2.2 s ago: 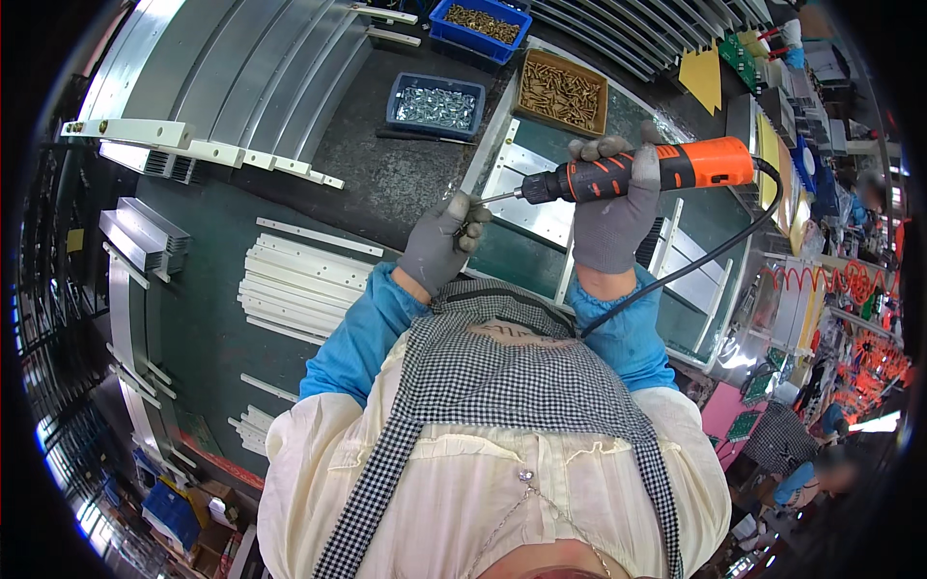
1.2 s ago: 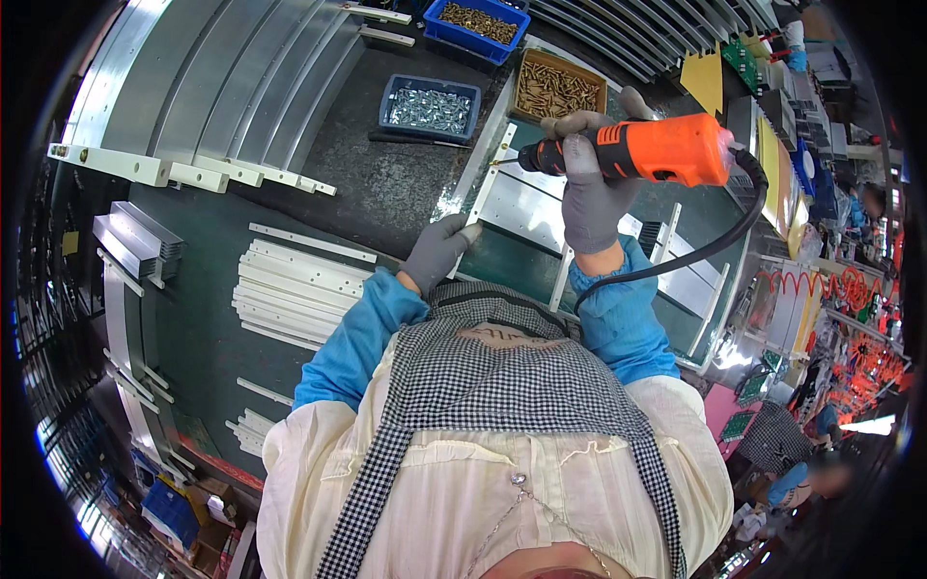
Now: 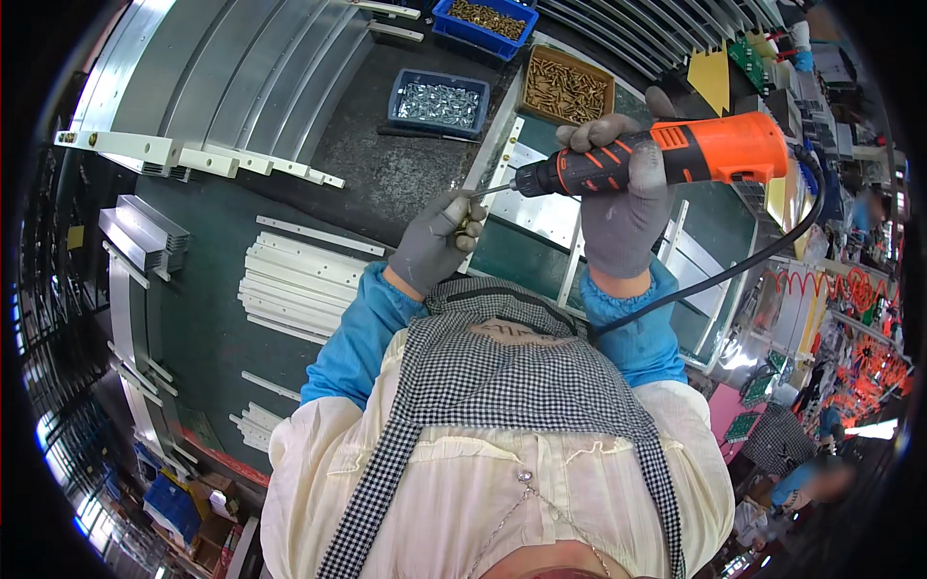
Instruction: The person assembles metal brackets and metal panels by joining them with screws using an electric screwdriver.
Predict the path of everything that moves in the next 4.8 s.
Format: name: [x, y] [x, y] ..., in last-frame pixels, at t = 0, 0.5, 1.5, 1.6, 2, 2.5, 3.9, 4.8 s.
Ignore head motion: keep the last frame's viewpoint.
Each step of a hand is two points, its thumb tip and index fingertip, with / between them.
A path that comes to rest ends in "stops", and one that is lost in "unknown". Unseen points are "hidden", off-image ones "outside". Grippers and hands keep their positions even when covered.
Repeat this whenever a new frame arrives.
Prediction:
orange and black electric screwdriver: [666, 156] [663, 169] [611, 110] [607, 108] [669, 145] [673, 188] [605, 186] [687, 228]
left hand: [458, 202]/[479, 191] [456, 205]/[484, 198] [483, 228]/[485, 219] [483, 228]/[485, 218] [450, 206]/[466, 200] [454, 198]/[476, 195] [484, 232]/[479, 226] [471, 203]/[492, 219]
right hand: [653, 153]/[651, 92] [649, 162]/[658, 110] [561, 127]/[599, 74] [548, 128]/[582, 71] [617, 146]/[652, 73] [655, 186]/[678, 120] [538, 189]/[585, 129] [678, 221]/[696, 176]

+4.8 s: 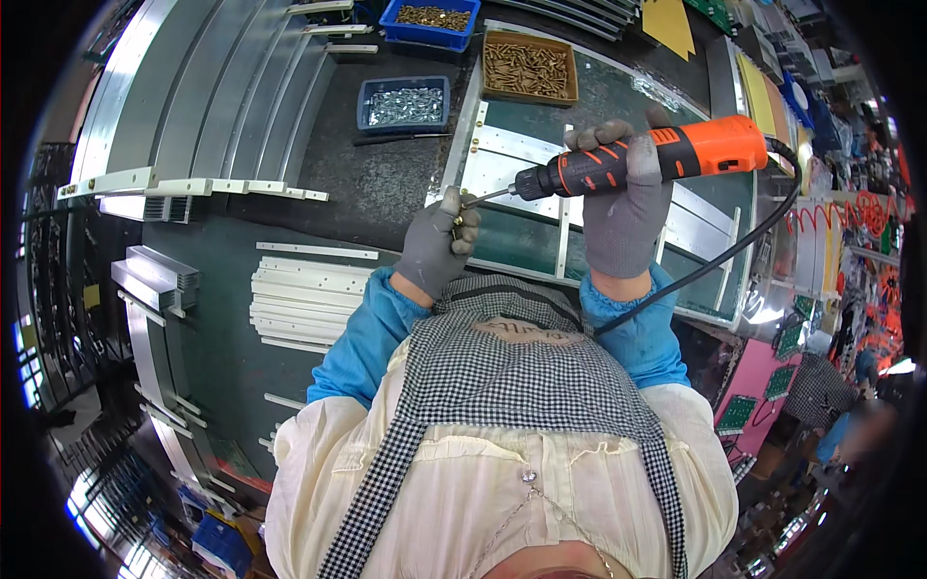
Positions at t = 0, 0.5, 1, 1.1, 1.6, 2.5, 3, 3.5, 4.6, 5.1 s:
orange and black electric screwdriver: [655, 156] [718, 223] [796, 231] [796, 228] [769, 188] [769, 168] [760, 202] [766, 210] [766, 184] [770, 224]
white metal bracket bar: [565, 220] [565, 220] [610, 204] [629, 210] [649, 220] [632, 225] stops
brass screw: [469, 203] [524, 208] [659, 187] [666, 185] [659, 181] [650, 179] stops
left hand: [447, 188]/[473, 201] [516, 186]/[532, 212] [561, 225]/[558, 233] [583, 234]/[578, 239] [612, 245]/[609, 253] [575, 242]/[580, 236] [595, 242]/[596, 229] [582, 233]/[578, 221] [586, 236]/[586, 234] [585, 213]/[605, 223]
right hand: [638, 148]/[653, 104] [712, 223]/[729, 168] [795, 223]/[786, 193] [794, 217]/[798, 188] [752, 172]/[771, 155] [744, 157]/[755, 122] [749, 202]/[752, 160] [754, 196]/[762, 170] [738, 176]/[750, 154] [754, 220]/[766, 179]

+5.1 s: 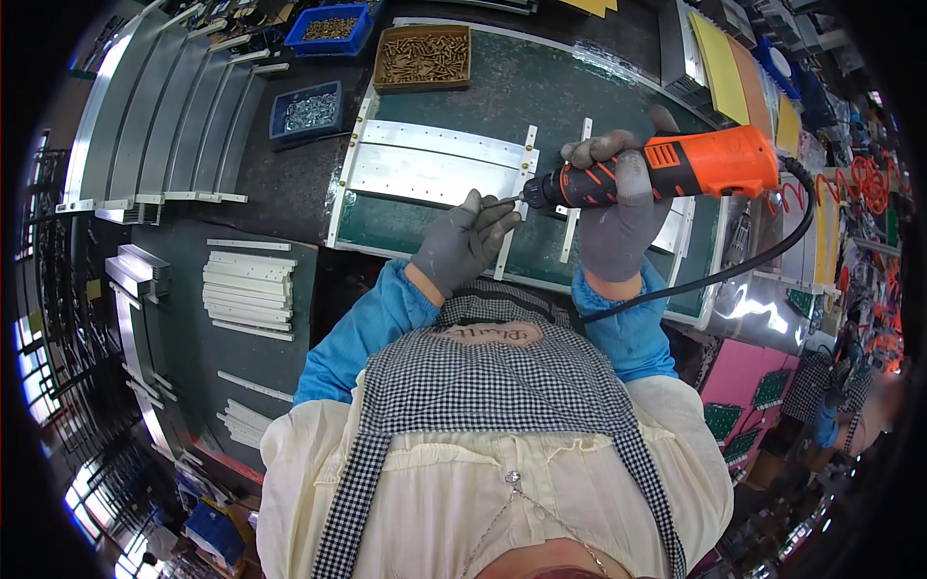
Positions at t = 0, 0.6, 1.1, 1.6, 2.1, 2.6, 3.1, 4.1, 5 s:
orange and black electric screwdriver: [662, 168] [693, 185] [636, 142] [653, 134] [699, 241] [711, 204] [696, 199] [610, 209] [566, 177]
left hand: [465, 194]/[498, 204] [489, 205]/[502, 214] [510, 237]/[517, 228] [480, 195]/[464, 179] [450, 75]/[443, 73] [457, 46]/[463, 39] [485, 184]/[506, 180] [508, 247]/[514, 231] [359, 142]/[353, 127]
right hand: [622, 163]/[653, 110] [672, 160]/[695, 139] [566, 138]/[610, 102] [596, 125]/[644, 83] [678, 212]/[674, 193] [696, 193]/[677, 157] [689, 182]/[715, 144] [545, 196]/[591, 157] [541, 192]/[549, 183]

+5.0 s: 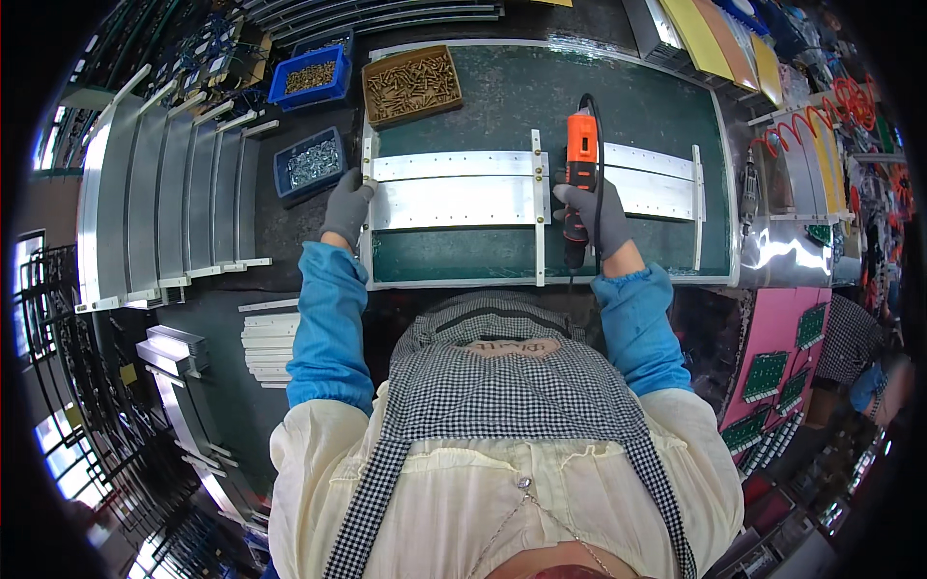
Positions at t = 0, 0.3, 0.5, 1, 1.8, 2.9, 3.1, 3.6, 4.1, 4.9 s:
orange and black electric screwdriver: [581, 174] [579, 175] [579, 175] [578, 176] [576, 176] [690, 164] [672, 151] [650, 131] [630, 117] [617, 100]
left hand: [372, 180]/[360, 167] [378, 189]/[375, 174] [377, 190]/[374, 175] [377, 190]/[373, 176] [377, 180]/[371, 177] [373, 178]/[368, 178] [374, 178]/[368, 176] [373, 179]/[366, 178] [528, 199]/[527, 160] unknown
right hand: [561, 193]/[566, 182] [556, 192]/[562, 186] [555, 192]/[562, 185] [555, 192]/[560, 186] [553, 192]/[560, 186] [648, 149]/[685, 114] [626, 134]/[669, 102] [596, 127]/[636, 90] [569, 128]/[584, 100] [562, 113]/[589, 65]

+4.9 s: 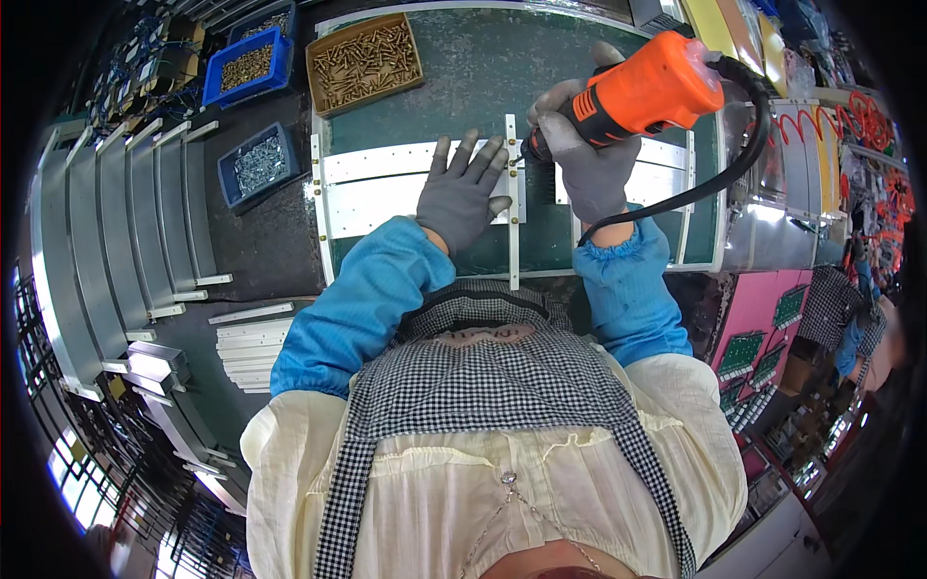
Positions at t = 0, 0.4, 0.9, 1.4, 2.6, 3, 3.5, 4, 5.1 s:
orange and black electric screwdriver: [616, 104] [664, 155] [616, 185] [627, 129] [430, 101] [327, 83] [311, 101] [269, 131] [559, 150]
right hand: [543, 119]/[582, 54] [593, 151]/[640, 87] [532, 197]/[565, 98] [538, 147]/[574, 78] [381, 140]/outside [290, 132]/[290, 36] [271, 148]/[280, 63] [251, 202]/[222, 140] [561, 192]/[508, 63]

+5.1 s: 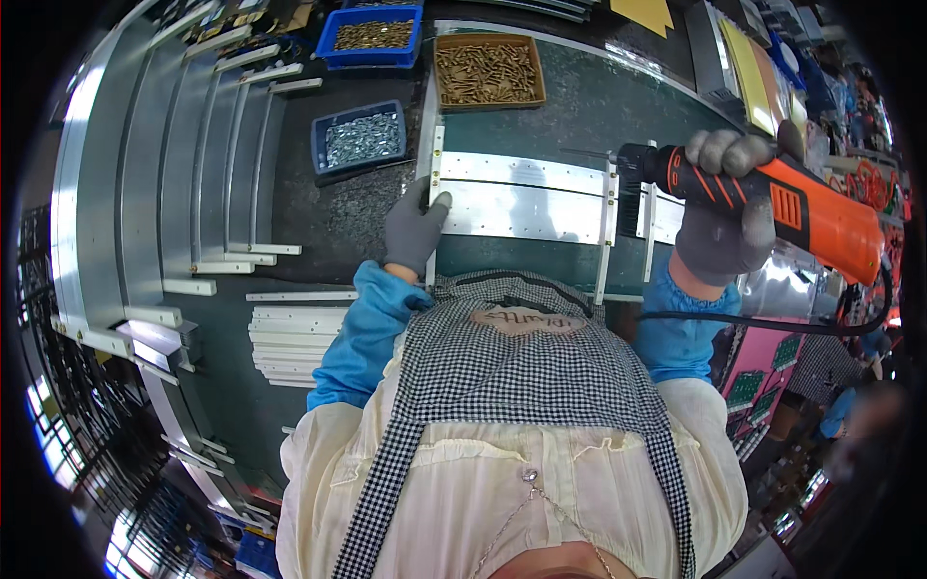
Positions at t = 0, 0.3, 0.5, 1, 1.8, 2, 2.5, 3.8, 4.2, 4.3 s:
orange and black electric screwdriver: [775, 200] [792, 205] [717, 162] [539, 124] [496, 113] [500, 116] [546, 125] [459, 47] [507, 176] [501, 178]
left hand: [448, 197]/[432, 179] [439, 190]/[430, 183] [440, 190]/[431, 185] [449, 189]/[439, 183] [451, 195]/[442, 186] [453, 201]/[443, 184] [451, 191]/[437, 182] [454, 230]/[430, 209] stops
right hand: [774, 219]/[756, 149] [791, 226]/[782, 151] [696, 166]/[709, 88] [484, 145]/[495, 65] [425, 169]/[418, 98] [434, 172]/[425, 100] [458, 162]/[446, 54] [408, 104]/[417, 30] [458, 214]/[441, 112] [454, 215]/[441, 118]

